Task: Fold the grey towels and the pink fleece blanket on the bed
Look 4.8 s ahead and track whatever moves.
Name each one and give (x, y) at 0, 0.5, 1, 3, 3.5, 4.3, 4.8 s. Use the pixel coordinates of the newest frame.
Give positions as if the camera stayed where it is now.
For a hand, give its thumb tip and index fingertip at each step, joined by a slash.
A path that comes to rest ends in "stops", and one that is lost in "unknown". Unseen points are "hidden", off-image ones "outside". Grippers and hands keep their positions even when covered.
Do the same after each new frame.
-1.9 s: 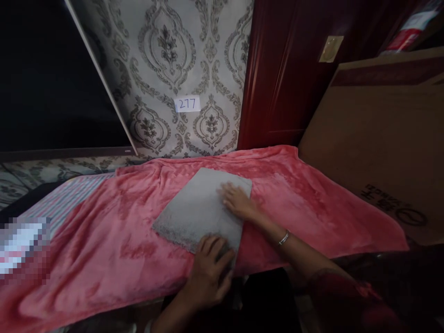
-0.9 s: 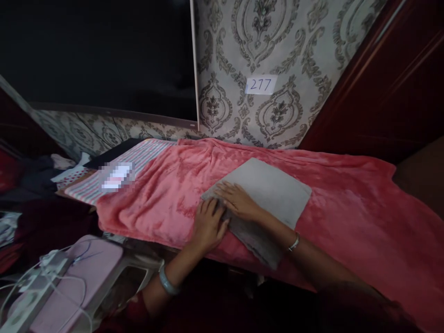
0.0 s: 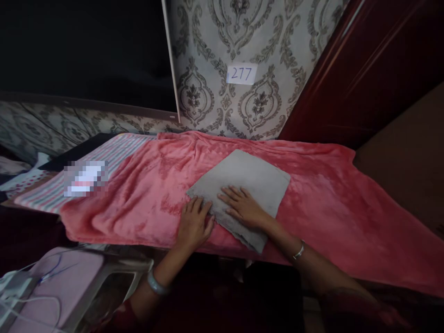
folded grey towel: (241, 194) (241, 194) (241, 194) (223, 191) (223, 191) (226, 197) (227, 197)
left hand: (211, 215)/(212, 203) (211, 215)/(211, 202) (215, 222)/(228, 206) unknown
right hand: (225, 208)/(218, 195) (282, 192)/(286, 182) (280, 217)/(276, 211) (264, 186)/(265, 179) (262, 192)/(268, 178) (263, 188)/(265, 172) (231, 188)/(234, 175)

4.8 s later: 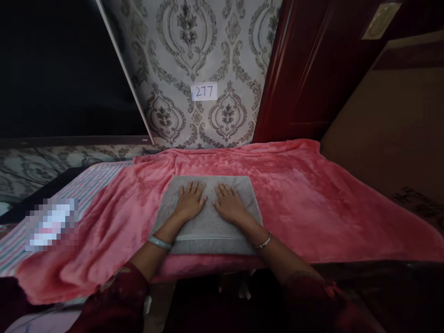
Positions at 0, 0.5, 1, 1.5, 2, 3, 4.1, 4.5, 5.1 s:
left hand: (204, 197)/(203, 185) (204, 197)/(203, 185) (203, 184)/(201, 176) (197, 183)/(195, 180) (164, 207)/(164, 204) (156, 222)/(154, 229) (161, 221)/(153, 232) (165, 229)/(155, 238) (170, 226)/(161, 232)
right hand: (214, 202)/(216, 188) (242, 216)/(245, 200) (216, 186)/(217, 176) (234, 191)/(239, 181) (256, 214)/(254, 201) (255, 226)/(252, 213) (248, 236)/(243, 232) (258, 236)/(255, 233) (262, 232)/(255, 220)

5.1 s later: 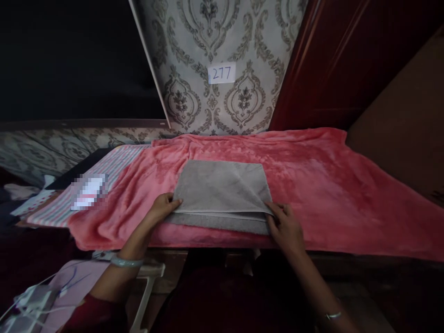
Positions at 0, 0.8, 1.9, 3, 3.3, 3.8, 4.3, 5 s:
left hand: (184, 200)/(176, 205) (179, 194)/(173, 200) (181, 193)/(174, 203) (205, 186)/(202, 173) (206, 186)/(202, 173) (206, 188)/(202, 173) (206, 205)/(203, 188) (203, 203)/(195, 187)
right hand: (271, 213)/(265, 203) (263, 217)/(258, 216) (261, 196)/(269, 207) (219, 186)/(222, 173) (239, 194)/(247, 179) (235, 194)/(236, 180) (239, 216)/(237, 200) (203, 183)/(202, 171)

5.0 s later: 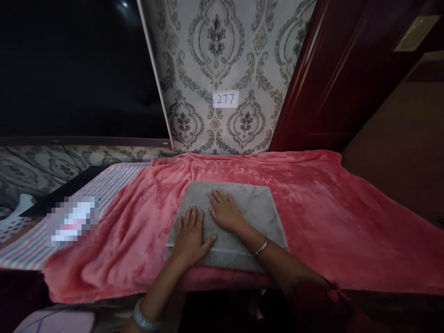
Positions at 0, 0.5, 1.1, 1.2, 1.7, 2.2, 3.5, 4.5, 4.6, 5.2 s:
left hand: (210, 232)/(201, 212) (208, 204)/(205, 192) (208, 202)/(205, 190) (210, 203)/(206, 190) (207, 223)/(206, 210) (197, 246)/(197, 228) (181, 254)/(187, 245) (203, 207)/(200, 194) (203, 206)/(200, 194) (218, 192)/(216, 184)
right hand: (209, 207)/(208, 193) (213, 198)/(213, 188) (255, 206)/(258, 193) (239, 214)/(241, 197) (231, 229)/(230, 211) (201, 236)/(198, 218) (237, 258)/(229, 239) (255, 209)/(260, 195) (255, 206)/(259, 193) (236, 193)/(240, 184)

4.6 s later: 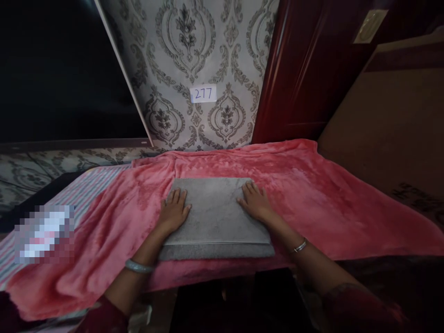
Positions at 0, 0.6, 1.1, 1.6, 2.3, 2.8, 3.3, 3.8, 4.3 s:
left hand: (187, 204)/(184, 192) (202, 189)/(201, 181) (202, 188)/(200, 180) (202, 187)/(201, 179) (200, 204)/(200, 193) (195, 244)/(193, 223) (190, 248)/(193, 233) (177, 244)/(178, 229) (176, 245)/(179, 232)
right hand: (238, 198)/(242, 186) (220, 188)/(224, 179) (252, 193)/(252, 183) (232, 229)/(235, 209) (268, 234)/(260, 215) (198, 248)/(196, 224) (241, 245)/(234, 229) (180, 228)/(173, 214) (206, 255)/(194, 237)

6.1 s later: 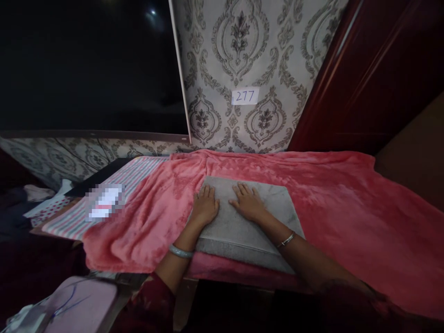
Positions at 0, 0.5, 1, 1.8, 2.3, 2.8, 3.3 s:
left hand: (216, 200)/(213, 188) (215, 200)/(209, 188) (215, 200)/(208, 188) (219, 206)/(214, 191) (219, 220)/(218, 205) (203, 248)/(206, 224) (191, 247)/(206, 223)
right hand: (229, 200)/(233, 187) (211, 189)/(208, 182) (221, 190)/(225, 181) (237, 217)/(235, 201) (265, 260)/(264, 227) (307, 268)/(295, 241) (309, 253)/(296, 236)

